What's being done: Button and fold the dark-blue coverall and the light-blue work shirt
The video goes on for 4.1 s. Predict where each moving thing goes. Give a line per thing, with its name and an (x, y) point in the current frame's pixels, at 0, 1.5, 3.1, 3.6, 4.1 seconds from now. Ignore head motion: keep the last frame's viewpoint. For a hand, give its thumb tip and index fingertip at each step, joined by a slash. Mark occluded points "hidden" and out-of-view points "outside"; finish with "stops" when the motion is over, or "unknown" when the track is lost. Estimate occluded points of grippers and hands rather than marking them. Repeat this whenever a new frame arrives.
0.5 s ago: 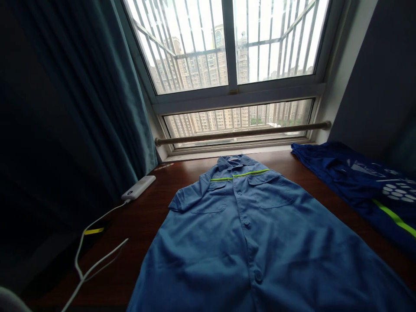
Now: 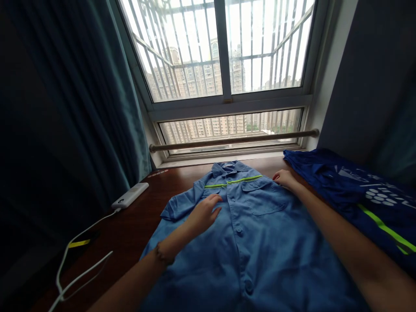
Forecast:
light-blue work shirt: (239, 230) (236, 222) (237, 220) stops
left hand: (220, 207)/(224, 202) (238, 184)/(234, 178) (183, 173)/(179, 171) (168, 195)/(163, 195) (169, 180)/(157, 178)
right hand: (275, 180)/(273, 180) (296, 160)/(299, 166) (263, 173)/(268, 174) stops

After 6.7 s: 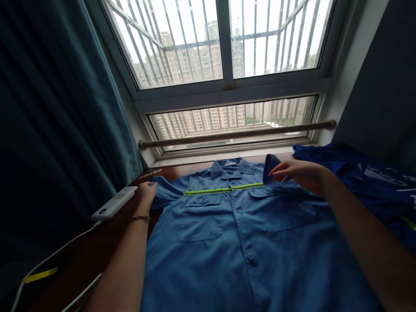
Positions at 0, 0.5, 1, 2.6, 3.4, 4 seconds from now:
light-blue work shirt: (243, 227) (244, 227) (243, 225) (244, 206) (251, 233) (253, 244)
left hand: (159, 183)/(155, 186) (196, 177)/(198, 173) (208, 188)/(205, 181) (183, 150)/(182, 147) (183, 222)/(188, 218) (153, 287)/(164, 280)
right hand: (275, 171)/(272, 172) (267, 179)/(268, 173) (261, 182)/(261, 173) (285, 135)/(281, 135) (306, 211)/(295, 209) (370, 276)/(341, 263)

